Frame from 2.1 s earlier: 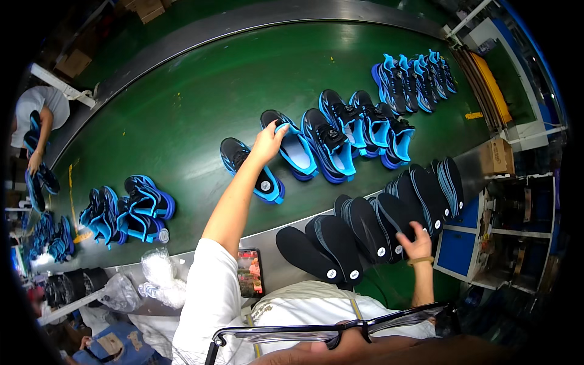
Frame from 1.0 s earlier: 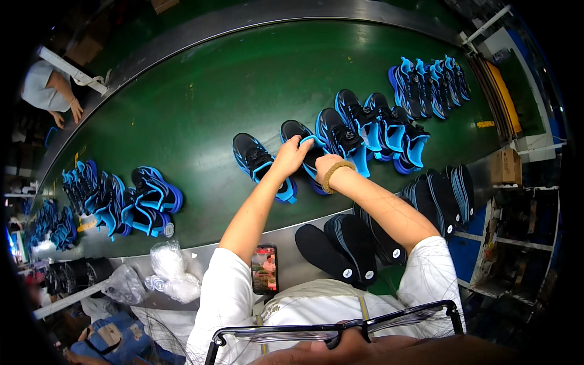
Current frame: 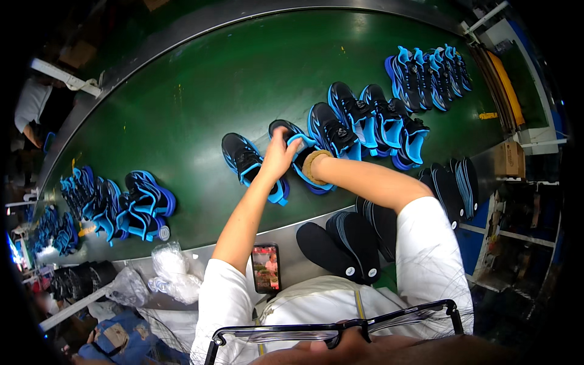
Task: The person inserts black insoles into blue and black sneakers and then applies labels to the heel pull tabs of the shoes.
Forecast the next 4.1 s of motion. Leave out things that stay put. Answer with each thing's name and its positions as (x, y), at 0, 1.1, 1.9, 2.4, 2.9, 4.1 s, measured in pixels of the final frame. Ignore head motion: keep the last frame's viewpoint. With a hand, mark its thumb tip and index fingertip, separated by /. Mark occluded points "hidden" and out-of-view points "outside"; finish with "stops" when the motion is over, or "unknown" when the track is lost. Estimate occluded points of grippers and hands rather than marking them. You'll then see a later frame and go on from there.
black and blue sneaker: (334, 134) (334, 134) (334, 134) (334, 134) (337, 147) (335, 144)
black insole: (304, 162) (311, 164) (316, 168) stops
black insole: hidden hidden hidden (401, 215) (419, 191) (341, 150)
left hand: (298, 140)/(286, 135) (297, 157)/(296, 153) (238, 290)/(236, 288) (241, 254)/(240, 249) (337, 119)/(329, 119) (340, 122)/(325, 131)
right hand: (321, 179)/(314, 173) (315, 194)/(317, 182) (295, 247)/(293, 231) (399, 236)/(410, 218) (418, 217)/(429, 202) (340, 159)/(339, 158)

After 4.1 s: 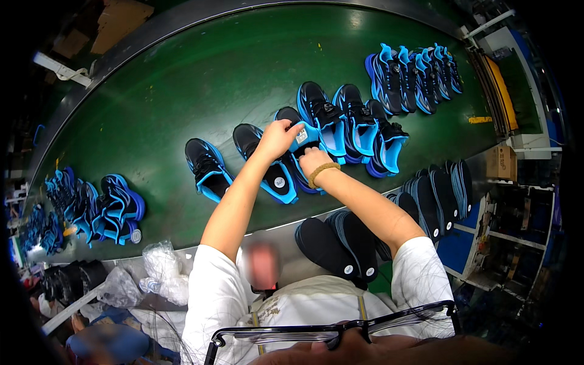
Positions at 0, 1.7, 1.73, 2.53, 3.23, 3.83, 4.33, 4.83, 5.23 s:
black and blue sneaker: (322, 119) (322, 119) (322, 119) (330, 130) (334, 143) (333, 145) (333, 147) (340, 151) (334, 148)
black and blue sneaker: (385, 140) (389, 128) (394, 130) stops
black insole: (306, 155) (309, 166) stops
black insole: hidden hidden hidden (427, 174) (344, 153) (339, 152) (338, 154) (340, 154) (342, 159)
left hand: (303, 126)/(288, 136) (283, 141)/(278, 134) (285, 141)/(279, 134) (337, 120)/(333, 103) (340, 130)/(324, 131) (337, 130)/(328, 129) (336, 132)/(328, 128) (339, 131)/(334, 119) (336, 148)/(335, 129)
right hand: (305, 164)/(306, 163) (389, 162)/(396, 142) (395, 173)/(402, 154) (426, 185)/(424, 182) (347, 168)/(352, 162) (341, 158)/(342, 157) (352, 173)/(343, 158) (345, 168)/(342, 165) (344, 185)/(346, 179)

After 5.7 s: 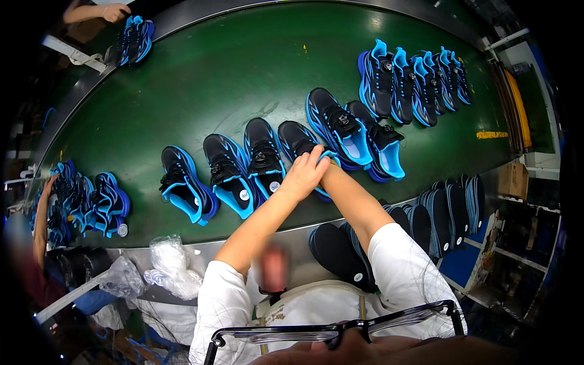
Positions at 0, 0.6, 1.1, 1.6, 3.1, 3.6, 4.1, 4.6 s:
black and blue sneaker: (339, 128) (339, 128) (339, 128) (340, 132) (367, 147) (358, 145) (365, 157) (364, 157)
black insole: (319, 170) (320, 169) (310, 161) stops
black insole: hidden hidden (417, 232) (446, 222) (445, 169) (444, 185) (387, 165) (381, 165)
left hand: (318, 168)/(325, 158) (307, 154)/(300, 144) (297, 103)/(290, 109) (344, 110)/(330, 112) (376, 138)/(371, 130) (359, 140)/(353, 127) (363, 138)/(345, 141) (367, 138)/(352, 146)
right hand: (307, 170)/(304, 162) (316, 197)/(324, 178) (400, 238)/(411, 224) (424, 236)/(438, 224) (425, 190)/(429, 186) (409, 199)/(413, 199) (369, 170)/(369, 168) (374, 179)/(375, 176)

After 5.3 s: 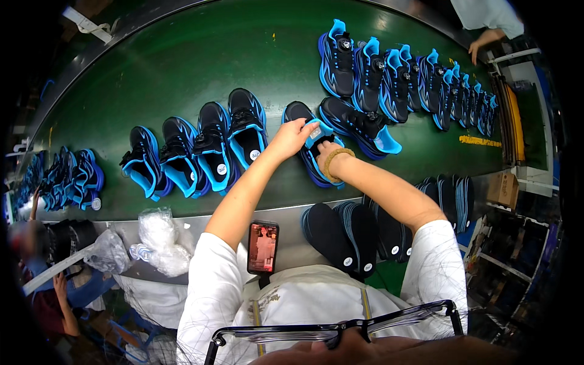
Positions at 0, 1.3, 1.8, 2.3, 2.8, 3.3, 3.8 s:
black and blue sneaker: (360, 128) (360, 128) (358, 131) (349, 139) stops
black insole: hidden (416, 221) (429, 176) (356, 146) (361, 153) (353, 149) (353, 149)
left hand: (316, 124)/(303, 134) (303, 106)/(309, 114) (371, 118)/(356, 108) (359, 124)/(341, 130) (362, 126)/(344, 130) (363, 125)/(343, 131) (364, 131)/(346, 135)
right hand: (323, 166)/(321, 157) (409, 243)/(422, 226) (437, 191)/(434, 189) (359, 160)/(359, 159) (366, 164)/(370, 159) (353, 155)/(353, 154) (360, 171)/(353, 155)

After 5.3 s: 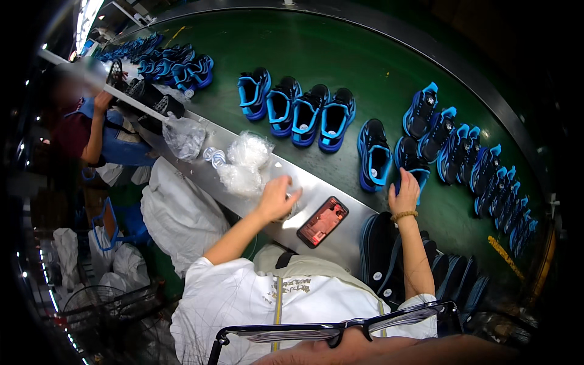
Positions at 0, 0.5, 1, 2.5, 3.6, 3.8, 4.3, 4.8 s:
black and blue sneaker: (255, 93) (255, 93) (280, 96) (280, 74) stops
black and blue sneaker: (412, 167) (389, 168) stops
round blue and white label tag: hidden hidden (214, 155) (221, 157) (227, 183) (225, 172) (221, 162) (214, 134)
left hand: (297, 191)/(288, 184) (293, 223)/(299, 213) (213, 160)/(213, 152) (212, 157)/(213, 157) (227, 170)/(231, 173) (221, 158)/(224, 161) (220, 158)/(223, 158) (208, 136)/(215, 130)
right hand: (394, 186)/(402, 171) (279, 135)/(272, 115) (286, 121)/(300, 115) (281, 192)/(302, 189) (244, 188)/(253, 178) (232, 182)/(242, 171) (228, 122)/(231, 121) (213, 143)/(215, 140)

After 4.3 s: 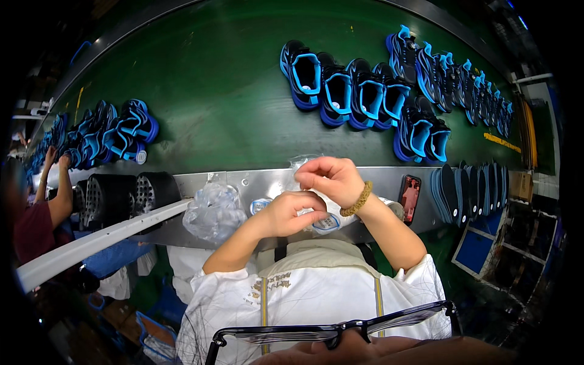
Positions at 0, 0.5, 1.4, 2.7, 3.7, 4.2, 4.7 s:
round blue and white label tag: (325, 222) (331, 204) (340, 182) hidden hidden hidden hidden
left hand: (319, 218)/(321, 216) (317, 210)/(315, 196) (325, 180)/(325, 176) (274, 111)/(281, 112) (270, 114)/(272, 111) (258, 111)/(260, 109) (254, 109)/(255, 107)
right hand: (307, 173)/(302, 169) (348, 216)/(351, 212) (354, 181)/(349, 178) (300, 123)/(304, 124) (292, 120)/(296, 121) (282, 118)/(285, 117) (299, 113)/(291, 108)

